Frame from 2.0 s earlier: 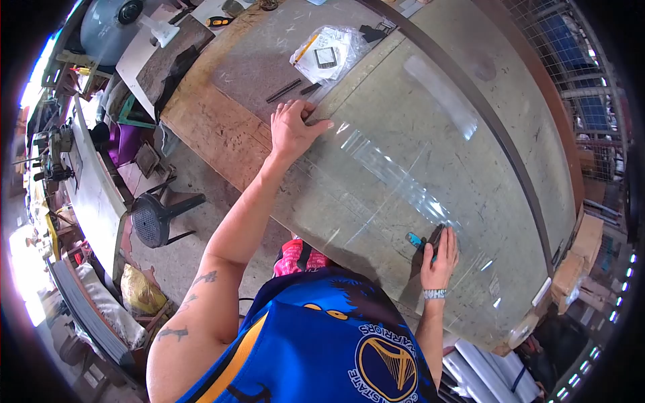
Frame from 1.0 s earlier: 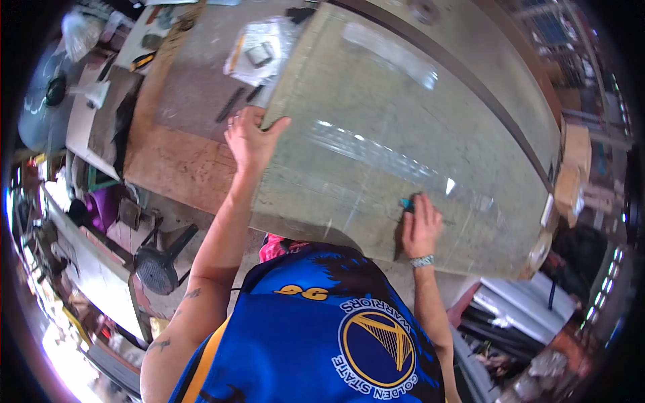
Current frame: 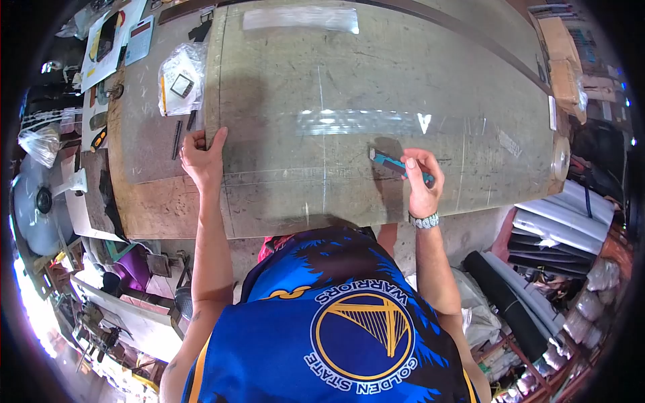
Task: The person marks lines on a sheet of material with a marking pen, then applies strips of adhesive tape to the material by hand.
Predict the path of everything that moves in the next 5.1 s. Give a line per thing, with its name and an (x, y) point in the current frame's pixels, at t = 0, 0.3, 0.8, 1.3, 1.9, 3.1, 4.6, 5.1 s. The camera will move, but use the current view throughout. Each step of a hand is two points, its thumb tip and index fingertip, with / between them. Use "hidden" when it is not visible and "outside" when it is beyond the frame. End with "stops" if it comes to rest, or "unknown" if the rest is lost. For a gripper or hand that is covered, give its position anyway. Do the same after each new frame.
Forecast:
blue utility knife: (400, 167) (395, 172) (348, 147) (344, 147) (344, 143) (388, 157) (399, 162) (399, 162)
long clear plastic strip: (348, 122) (345, 122) (339, 121) (345, 118) (360, 121) stops
short clear plastic piece: hidden hidden hidden hidden hidden (292, 162) (300, 30) (301, 24)
left hand: (223, 130)/(203, 135) (223, 131)/(203, 136) (224, 131)/(206, 135) (223, 119)/(199, 116) (312, 115)/(333, 109) (308, 165)/(292, 175) (252, 23)/(234, 20) (250, 26)/(240, 19)
right hand: (409, 157)/(405, 152) (383, 150)/(378, 163) (338, 126)/(333, 121) (334, 123)/(332, 118) (330, 118)/(328, 118) (390, 173)/(399, 156) (345, 15)/(351, 16) (371, 20)/(371, 19)

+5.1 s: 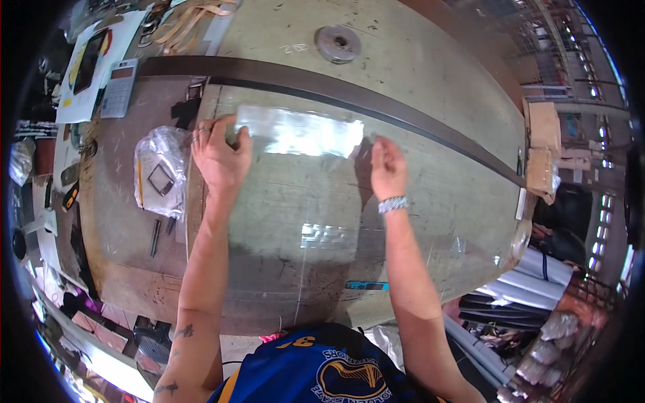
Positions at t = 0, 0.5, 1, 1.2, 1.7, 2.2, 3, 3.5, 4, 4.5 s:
blue utility knife: (368, 286) (368, 286) (368, 286) (368, 286) (368, 286) (368, 286) (368, 286) (379, 304) (322, 289) (323, 284)
long clear plastic strip: (338, 238) (338, 238) (388, 220) (380, 224) (321, 232) (303, 231) (303, 233) (323, 231) (331, 234) (330, 233)
left hand: (244, 131)/(234, 118) (239, 130)/(229, 118) (318, 236)/(295, 213) (296, 246)/(259, 226) (216, 255)/(183, 249) (208, 258)/(183, 250) (207, 257)/(184, 250) (208, 253)/(185, 242) stops
right hand: (375, 145)/(375, 139) (391, 176)/(388, 164) (436, 257)/(448, 244) (419, 263)/(430, 247) (375, 279)/(387, 258) (369, 278)/(379, 257) (374, 293)/(376, 289) (371, 296)/(363, 294) (315, 279)/(314, 267) (313, 273)/(312, 262)

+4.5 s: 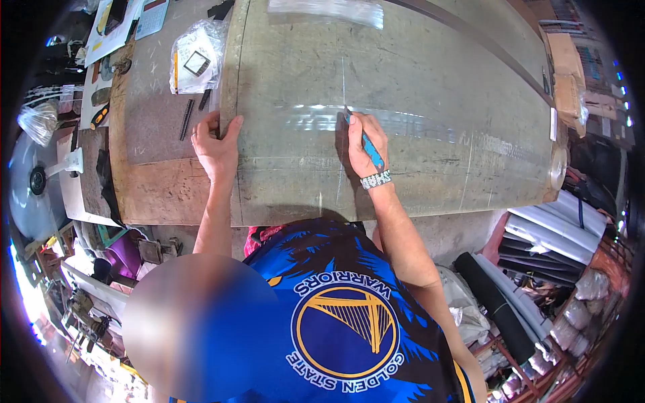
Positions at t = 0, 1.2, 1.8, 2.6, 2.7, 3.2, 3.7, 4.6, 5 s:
blue utility knife: (366, 142) (385, 194) (413, 160) (419, 164) stops
short clear plastic piece: hidden (309, 120) (313, 131) (338, 128) (340, 117) (360, 65) (327, 14) (327, 17) (328, 11)
left hand: (239, 119)/(218, 115) (330, 110)/(354, 94) (323, 145)/(311, 134) (362, 133)/(349, 120) (372, 127)/(357, 108) (347, 68)/(341, 64) (279, 9)/outside (283, 19)/outside (283, 18)/outside
right hand: (354, 119)/(352, 115) (368, 177)/(364, 165) (419, 177)/(426, 157) (355, 121)/(364, 122) (355, 106)/(363, 107) (380, 49)/(377, 32) (378, 13)/outside (389, 33)/(396, 14) (391, 28)/(397, 10)

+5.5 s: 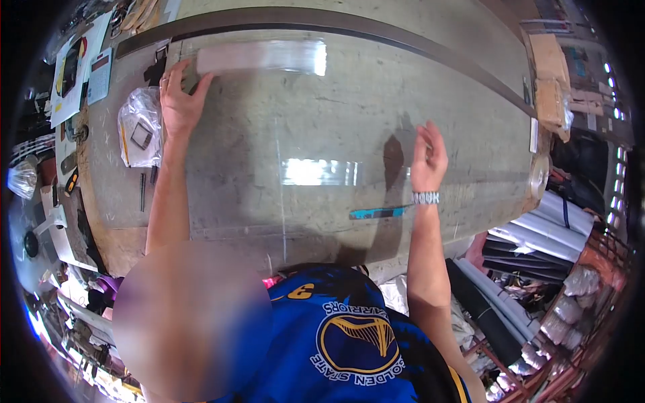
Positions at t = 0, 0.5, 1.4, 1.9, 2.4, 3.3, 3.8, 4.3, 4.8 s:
long clear plastic strip: (333, 172) (391, 166) (497, 171) (309, 175) (482, 221) (511, 239) (515, 247) (477, 213) (442, 203)
left hand: (208, 75)/(189, 60) (349, 180)/(346, 164) (315, 237)/(295, 241) (191, 211)/(185, 210) (202, 236)/(199, 233) (486, 290)/(484, 285) (495, 267)/(494, 261) (468, 232)/(468, 228) (428, 259)/(419, 251)
right hand: (418, 138)/(427, 120) (415, 195)/(432, 169) (544, 189)/(548, 185) (429, 176)/(444, 172) (583, 226)/(591, 240) (545, 235)/(548, 230) (576, 197)/(572, 185) (519, 200)/(520, 188) (482, 231)/(479, 223)

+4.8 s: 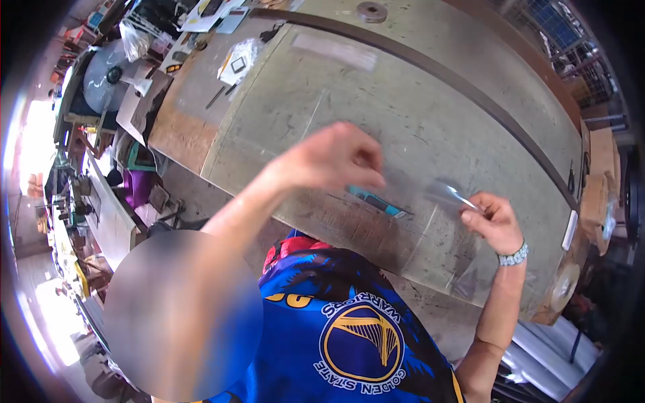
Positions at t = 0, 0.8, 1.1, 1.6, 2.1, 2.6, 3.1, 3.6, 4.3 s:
blue utility knife: (376, 201) (376, 201) (376, 201) (376, 201) (376, 201) (376, 201) (376, 201) (376, 201) (361, 200)
long clear plastic strip: (428, 188) (329, 146) (326, 145) (323, 145) (330, 145) (332, 144) (363, 167) (367, 167) (332, 147)
left hand: (377, 183)/(371, 174) (236, 112)/(229, 104) (239, 110)/(228, 103) (232, 105)/(230, 103) stops
right hand: (460, 218)/(462, 214) (384, 163)/(390, 165) (378, 158)/(385, 160) (379, 158)/(386, 159) (393, 165)/(400, 167) (411, 174)/(420, 177) (485, 191)/(489, 200) (423, 207)/(426, 201) (370, 210)/(371, 199)

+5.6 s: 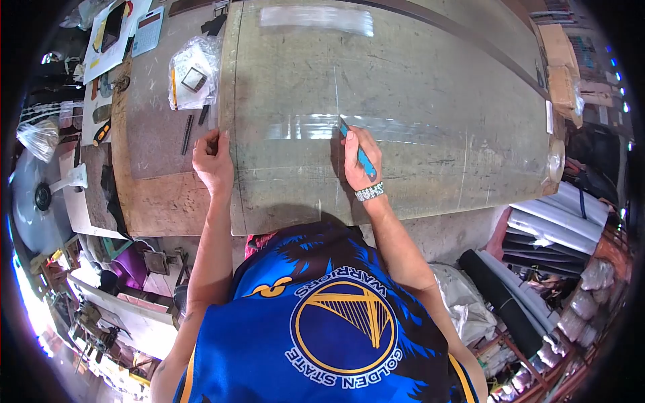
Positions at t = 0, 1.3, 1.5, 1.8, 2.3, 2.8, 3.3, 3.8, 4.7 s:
blue utility knife: (359, 151) (411, 186) (404, 149) (406, 133) (411, 138) (411, 138) (411, 138) (411, 138) (405, 141)
long clear plastic strip: (338, 128) (409, 118) stops
short clear plastic piece: hidden (315, 122) (311, 148) (292, 157) (377, 164) (331, 44) (316, 11) (315, 12) (336, 17)
left hand: (224, 133)/(218, 134) (319, 126)/(317, 95) (316, 158)/(294, 134) (297, 164)/(280, 155) (375, 181)/(369, 155) (285, 56)/(278, 59) (272, 18)/(260, 10) (274, 30)/(260, 8) (339, 112)/(316, 79)
right hand: (353, 133)/(348, 130) (404, 172)/(405, 155) (412, 152)/(421, 136) (410, 147)/(420, 128) (373, 167)/(368, 166) (387, 56)/(391, 60) (363, 20)/(370, 25) (379, 33)/(375, 26) (422, 146)/(420, 135)

